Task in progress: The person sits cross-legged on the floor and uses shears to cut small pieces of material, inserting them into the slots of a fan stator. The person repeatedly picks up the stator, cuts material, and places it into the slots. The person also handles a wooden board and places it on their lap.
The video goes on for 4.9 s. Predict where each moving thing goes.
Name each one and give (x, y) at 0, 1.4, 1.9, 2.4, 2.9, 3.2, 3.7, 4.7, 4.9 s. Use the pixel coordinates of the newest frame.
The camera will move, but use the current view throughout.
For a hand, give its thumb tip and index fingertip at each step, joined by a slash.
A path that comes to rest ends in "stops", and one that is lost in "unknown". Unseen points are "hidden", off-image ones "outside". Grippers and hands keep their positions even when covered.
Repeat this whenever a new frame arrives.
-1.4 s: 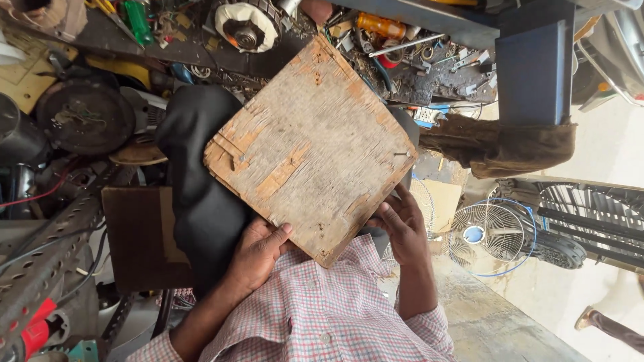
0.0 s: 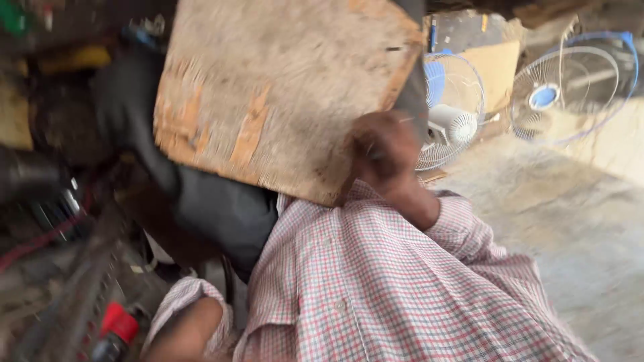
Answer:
square plywood board: (282, 90) (285, 82) (284, 77) (263, 87) (209, 128) (278, 96) (285, 105) (306, 100) (306, 98)
brown cloth rag: (523, 9) (523, 9) (523, 9) (507, 1) outside outside outside outside outside
left hand: (216, 294)/(197, 287) (200, 293)/(170, 275) (160, 116)/(125, 79) (159, 69)/(161, 53) (104, 142)/(111, 122) (185, 62)/(198, 45) (227, 77)/(223, 37) (240, 53)/(234, 20) (249, 49)/(248, 23)
right hand: (355, 143)/(359, 131) (287, 162)/(281, 145) (416, 63)/(437, 44) outside outside outside outside outside outside

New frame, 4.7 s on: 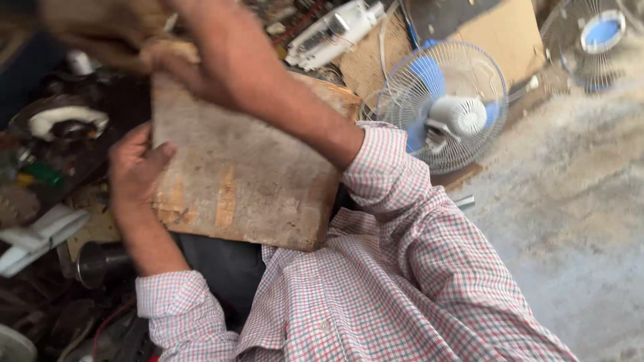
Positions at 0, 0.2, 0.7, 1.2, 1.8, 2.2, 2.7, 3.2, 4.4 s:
square plywood board: (247, 161) (251, 157) (268, 154) (273, 126) (289, 106) (293, 89) (297, 74) (295, 55) (281, 20)
brown cloth rag: (101, 30) (91, 15) (0, 24) outside outside outside outside outside hidden
left hand: (174, 148)/(170, 122) (184, 141)/(182, 120) (195, 127)/(196, 104) (197, 118)/(191, 90) (201, 99)/(190, 65) (201, 85)/(181, 53) (199, 83)/(176, 48) (179, 99)/(150, 52) (132, 111)/(99, 99)
right hand: (160, 62)/outside (106, 24)/outside (105, 29)/(94, 19) (155, 28)/(138, 11) outside outside outside outside (302, 8)/outside

